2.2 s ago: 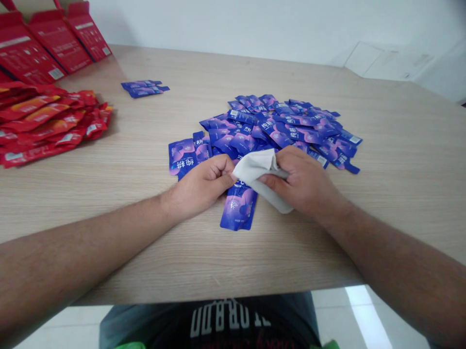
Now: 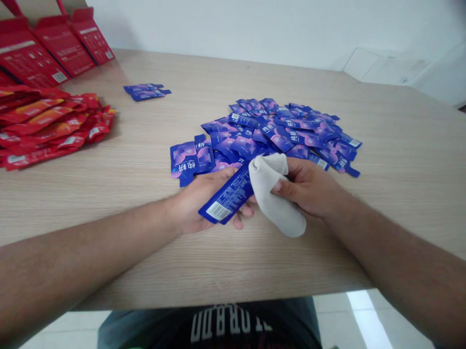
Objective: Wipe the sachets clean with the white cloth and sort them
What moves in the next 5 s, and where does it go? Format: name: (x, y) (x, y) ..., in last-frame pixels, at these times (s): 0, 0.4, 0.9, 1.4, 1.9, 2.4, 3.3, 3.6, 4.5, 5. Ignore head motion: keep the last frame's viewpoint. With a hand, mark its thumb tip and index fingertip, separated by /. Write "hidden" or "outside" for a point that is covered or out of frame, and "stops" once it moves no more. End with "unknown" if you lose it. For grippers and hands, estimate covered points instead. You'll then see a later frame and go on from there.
white cloth: (273, 192) (279, 185) (275, 181) (265, 177) (258, 190) (260, 184) (249, 200) (245, 207) (240, 218) (238, 223)
blue-purple sachet: (230, 194) (247, 194) (250, 198) (248, 200) (246, 209) (246, 206) (248, 173) (250, 177) (248, 182) (247, 184)
left hand: (243, 173)/(252, 184) (246, 180)/(236, 190) (248, 188)/(235, 194) (247, 191)/(238, 194) (248, 192)/(238, 195) (247, 189)/(237, 193) (244, 183)/(232, 187) stops
right hand: (268, 190)/(257, 177) (270, 178)/(266, 172) (268, 175)/(271, 169) (263, 186)/(274, 182) (261, 188)/(271, 183) (262, 190)/(273, 187) (257, 209)/(260, 205) (257, 213)/(255, 208) (256, 215)/(253, 210) (256, 216)/(253, 211)

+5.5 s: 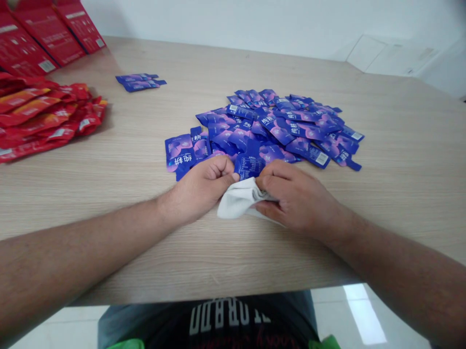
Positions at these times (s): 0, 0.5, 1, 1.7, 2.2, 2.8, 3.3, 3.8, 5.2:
white cloth: (240, 199) (241, 205) (268, 164) (260, 174) (242, 196) (234, 224) (266, 167) (267, 169) (263, 170)
blue-purple sachet: (247, 169) (247, 171) (246, 193) (246, 203) (246, 169) (246, 179) (245, 197) (247, 200) (247, 201)
left hand: (242, 178)/(231, 183) (242, 180)/(230, 184) (246, 187)/(234, 190) (246, 188)/(235, 191) (243, 178)/(230, 183) (244, 180)/(230, 184) (247, 188)/(238, 190) (248, 191)/(236, 193) (247, 189)/(239, 191)
right hand: (252, 209)/(252, 200) (256, 199)/(262, 194) (263, 172)/(272, 167) (260, 180)/(271, 176) (254, 207)/(258, 200) (252, 214)/(253, 209) (261, 177)/(270, 172) (264, 171)/(271, 164) (261, 184)/(268, 177)

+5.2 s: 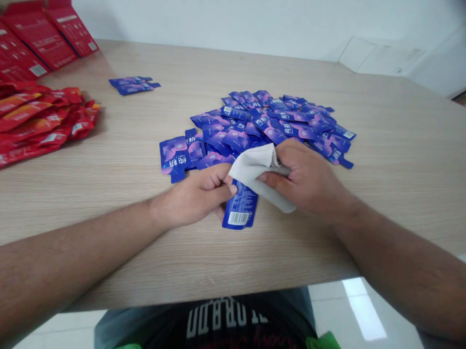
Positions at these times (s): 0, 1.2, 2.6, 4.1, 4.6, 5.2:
white cloth: (256, 171) (252, 183) (249, 192) (247, 200) (243, 188) (223, 200)
blue-purple sachet: (241, 202) (197, 152) (130, 85) stops
blue-purple sachet: (174, 155) (174, 155) (175, 159) (205, 171) (236, 184) (229, 189)
left hand: (241, 189)/(233, 192) (192, 138)/(177, 140) (164, 163)/(188, 148) (202, 173)/(188, 176) (235, 179)/(222, 182) (231, 184)/(216, 188)
right hand: (255, 184)/(262, 177) (257, 180)/(267, 180) (252, 189)/(257, 185) (251, 202)/(259, 195) (253, 194)/(260, 188) (241, 193)/(243, 189)

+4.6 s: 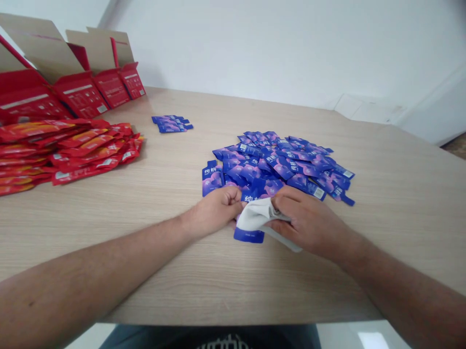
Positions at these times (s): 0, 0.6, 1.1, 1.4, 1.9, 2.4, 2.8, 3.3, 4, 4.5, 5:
white cloth: (258, 216) (241, 226) (246, 209) (245, 212) (236, 235) (246, 210) (243, 217) (238, 228) (242, 219) (241, 226) (248, 211)
blue-purple sachet: (251, 211) (245, 215) (245, 225) (244, 229) (247, 214) (244, 229) (243, 231) (245, 211) (243, 232) (243, 224) (244, 234)
left hand: (251, 207)/(239, 209) (249, 212)/(235, 214) (247, 215)/(233, 215) (248, 214)/(233, 216) (247, 211)/(231, 215) (246, 212)/(230, 215) (245, 210)/(230, 214) (246, 211)/(231, 215) (246, 212)/(231, 216) (247, 212)/(231, 216) (244, 214)/(237, 221)
right hand: (267, 222)/(273, 217) (257, 220)/(259, 217) (259, 216)/(254, 212) (259, 217)/(252, 212) (257, 221)/(251, 218) (259, 217)/(255, 213) (258, 220)/(253, 216) (257, 221)/(253, 217) (258, 219)/(255, 215) (258, 221)/(255, 217) (262, 215)/(260, 211)

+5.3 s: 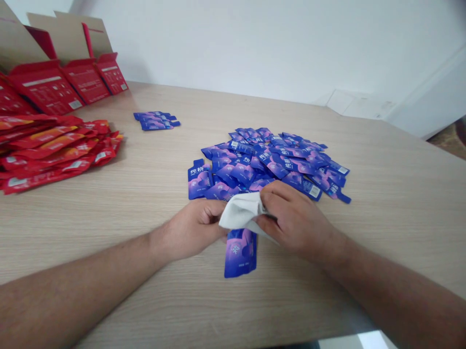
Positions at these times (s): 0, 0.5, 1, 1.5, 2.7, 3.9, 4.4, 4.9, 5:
white cloth: (242, 211) (236, 224) (247, 203) (251, 198) (248, 206) (235, 237) (238, 225) (233, 236) (246, 208)
blue-purple sachet: (241, 246) (241, 255) (242, 247) (241, 245) (239, 242) (238, 212) (237, 219) (238, 213) (237, 231)
left hand: (239, 228)/(241, 233) (241, 233)/(238, 239) (237, 230)/(226, 238) (237, 229)/(227, 239) (240, 220)/(234, 227) (238, 208)/(224, 214) stops
right hand: (257, 215)/(257, 212) (256, 217)/(256, 215) (256, 210)/(261, 208) (258, 203)/(265, 201) (257, 213)/(264, 209) (253, 232)/(249, 229) (254, 229)/(252, 226) (253, 228)/(250, 225) (254, 222)/(254, 217)

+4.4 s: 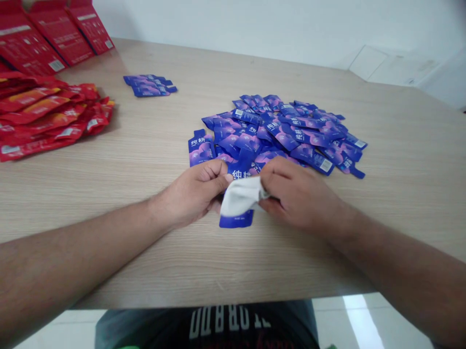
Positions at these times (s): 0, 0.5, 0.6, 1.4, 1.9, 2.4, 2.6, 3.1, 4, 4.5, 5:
white cloth: (241, 196) (235, 206) (250, 178) (233, 225) (249, 180) (233, 212) (242, 192) (244, 189) (285, 176) (274, 192) (271, 191)
blue-purple sachet: (240, 189) (241, 183) (240, 202) (241, 186) (239, 203) (242, 184) (237, 204) (238, 206) (232, 192) (229, 198) (242, 202)
left hand: (242, 178)/(226, 185) (240, 180)/(227, 187) (240, 179)/(226, 187) (240, 181)/(226, 189) (240, 180)/(226, 188) (239, 180)/(225, 189) (240, 180)/(225, 189) (239, 180)/(225, 189) (235, 176)/(231, 181) (243, 185)/(245, 193) (240, 186)/(229, 193)
right hand: (257, 200)/(255, 197) (257, 199)/(254, 196) (258, 193)/(258, 188) (255, 204)/(251, 200) (256, 194)/(258, 190) (255, 199)/(255, 196) (256, 197)/(256, 194) (256, 193)/(258, 188) (282, 169)/(269, 163) (272, 193)/(257, 179) (262, 188)/(253, 174)

